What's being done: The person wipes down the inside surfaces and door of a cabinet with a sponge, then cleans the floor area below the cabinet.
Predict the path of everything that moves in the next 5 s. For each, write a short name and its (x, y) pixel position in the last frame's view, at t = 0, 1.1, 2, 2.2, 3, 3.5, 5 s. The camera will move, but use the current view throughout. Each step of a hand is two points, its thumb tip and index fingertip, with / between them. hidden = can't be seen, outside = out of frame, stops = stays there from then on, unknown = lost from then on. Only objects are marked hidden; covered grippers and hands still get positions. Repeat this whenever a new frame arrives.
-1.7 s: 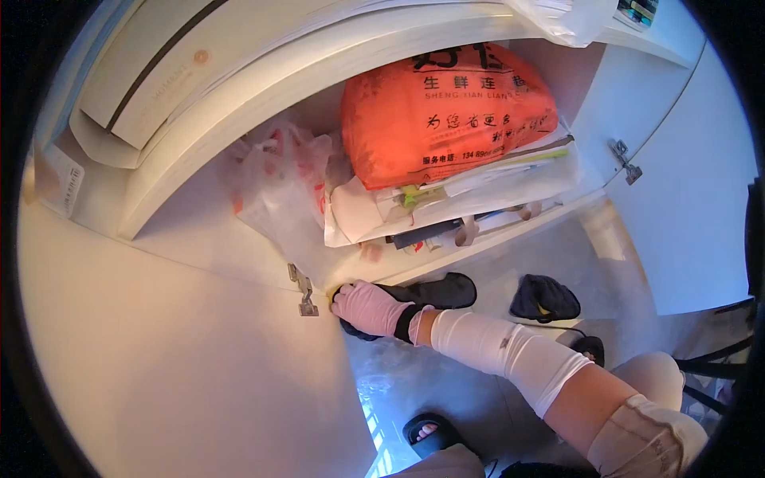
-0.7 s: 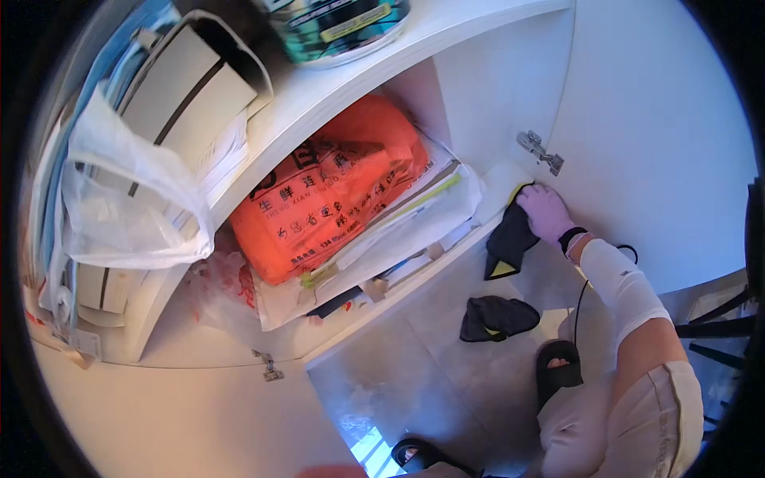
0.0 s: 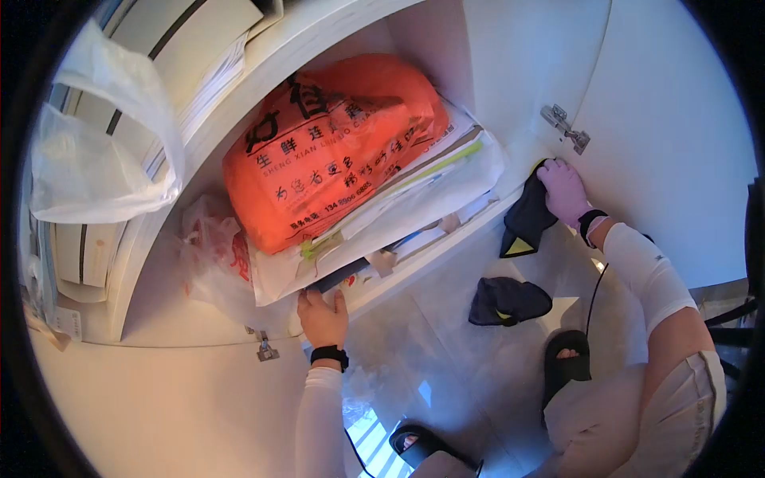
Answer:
small white and red wrapper: hidden (339, 285) (354, 317) (270, 269) (270, 273) (272, 266) hidden
left hand: (334, 293)/(317, 286) (346, 275)/(328, 271) (357, 304)/(341, 303) (282, 270)/(263, 269) (275, 275)/(247, 263) (283, 274)/(265, 259) (415, 326)/(417, 312)
right hand: (553, 188)/(543, 175) (546, 184)/(540, 173) (546, 185)/(541, 174) (547, 187)/(541, 175) (545, 188)/(541, 175) (545, 187)/(541, 175) (532, 165)/(529, 160)

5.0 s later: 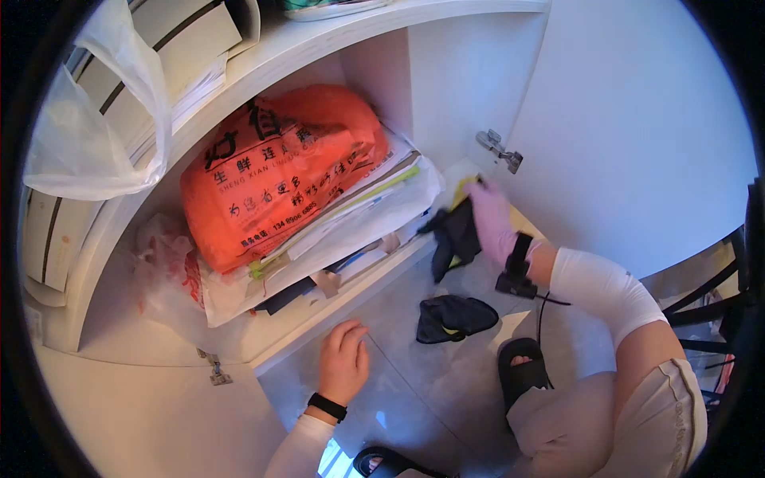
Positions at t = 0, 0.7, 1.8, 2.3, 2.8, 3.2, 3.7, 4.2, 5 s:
dark grey and yellow cleaning cloth: (455, 231) (465, 204) (382, 338) (268, 350) (275, 358) (279, 364) (332, 331) (334, 338) (258, 375)
left hand: (363, 342)/(364, 328) (359, 344)/(359, 332) (392, 351)/(350, 313) (261, 349)/(235, 341) (270, 351)/(250, 351) (254, 339)/(245, 340) (324, 312)/(302, 297) (336, 338)/(317, 315) (229, 367)/(213, 356)
right hand: (466, 184)/(464, 181) (477, 212)/(468, 177) (378, 344)/(385, 353) (403, 300)/(408, 306) (418, 312)/(423, 311) (424, 313)/(427, 310) (415, 314)/(420, 312) stops

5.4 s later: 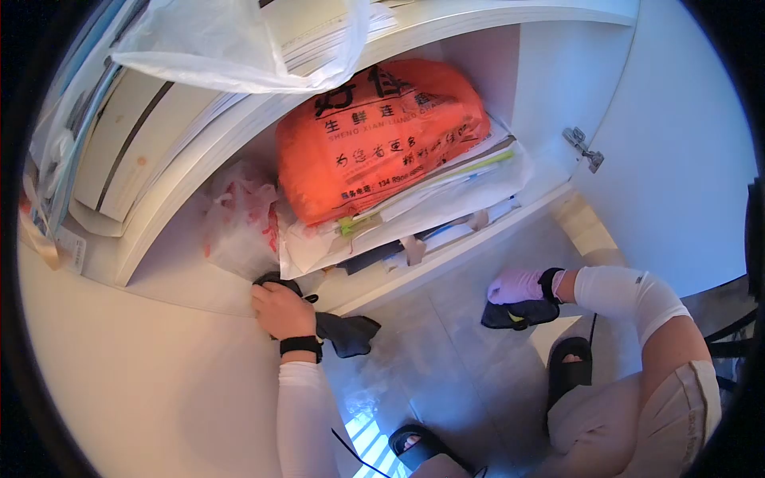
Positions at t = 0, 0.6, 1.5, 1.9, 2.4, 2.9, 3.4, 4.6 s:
dark grey and yellow cleaning cloth: (327, 323) (330, 327) (355, 321) (352, 325) (349, 329) (363, 332) (361, 331) (356, 314)
left hand: (287, 296)/(272, 289) (299, 313)/(280, 310) (341, 317)/(326, 296) (346, 322)/(331, 296) (325, 303)/(313, 289) (343, 320)/(322, 312) (336, 316)/(318, 308) (351, 321)/(319, 316)

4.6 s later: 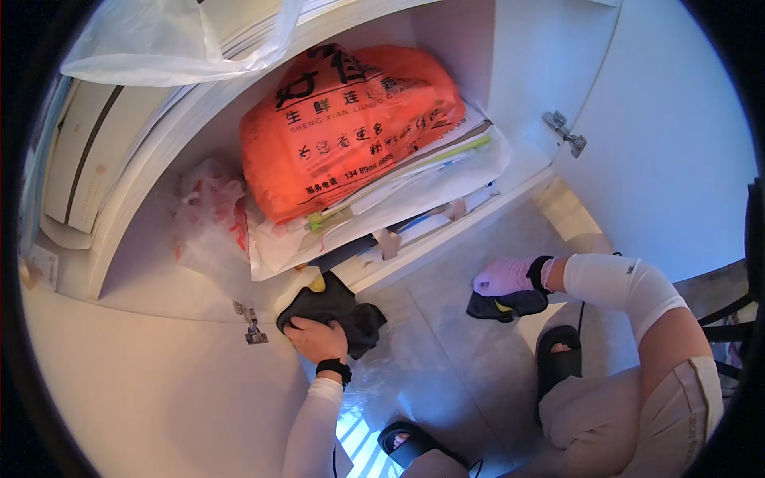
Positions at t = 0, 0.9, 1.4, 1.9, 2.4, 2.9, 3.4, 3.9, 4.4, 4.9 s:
dark grey and yellow cleaning cloth: (333, 312) (399, 307) (430, 310) (422, 287) (389, 299) (489, 230) (492, 237) (453, 263) (450, 270) (477, 250)
left hand: (329, 320)/(296, 316) (451, 322)/(465, 302) (494, 354)/(511, 321) (494, 398)/(507, 387) (494, 390)/(504, 375) (485, 388)/(494, 374) (481, 391)/(487, 376) (482, 391)/(487, 377) (474, 391)/(480, 376) (470, 393)/(476, 379)
right hand: (479, 287)/(481, 285) (479, 285)/(479, 283) (457, 278)/(459, 298) (421, 275)/(402, 268) (415, 289)/(412, 286) (519, 228)/(515, 215) (503, 234)/(501, 224) (422, 253)/(413, 243) (439, 239)/(433, 231) (495, 228)/(496, 211)

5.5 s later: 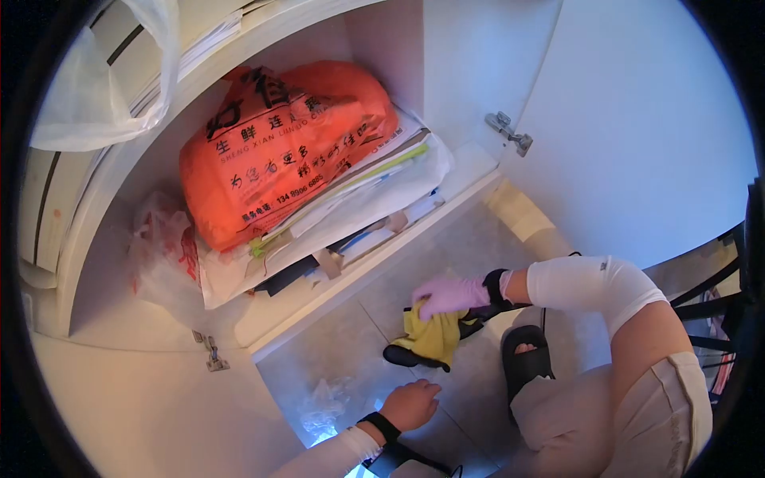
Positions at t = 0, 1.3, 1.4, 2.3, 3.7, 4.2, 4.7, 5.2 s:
dark grey and yellow cleaning cloth: (428, 335) (421, 340) (427, 318) (462, 289) (477, 199) (469, 199) (473, 213) (466, 215)
dark grey folded cloth with yellow lining: (475, 317) (475, 317) (475, 317) (475, 317) (496, 226) (480, 222) (483, 237) (484, 242)
right hand: (423, 312)/(417, 302) (410, 311)/(397, 302) (425, 269)/(412, 275) (456, 301)/(444, 269) (478, 179)/(471, 188) (471, 195)/(481, 178) (473, 200)/(479, 183) (468, 213)/(482, 186)

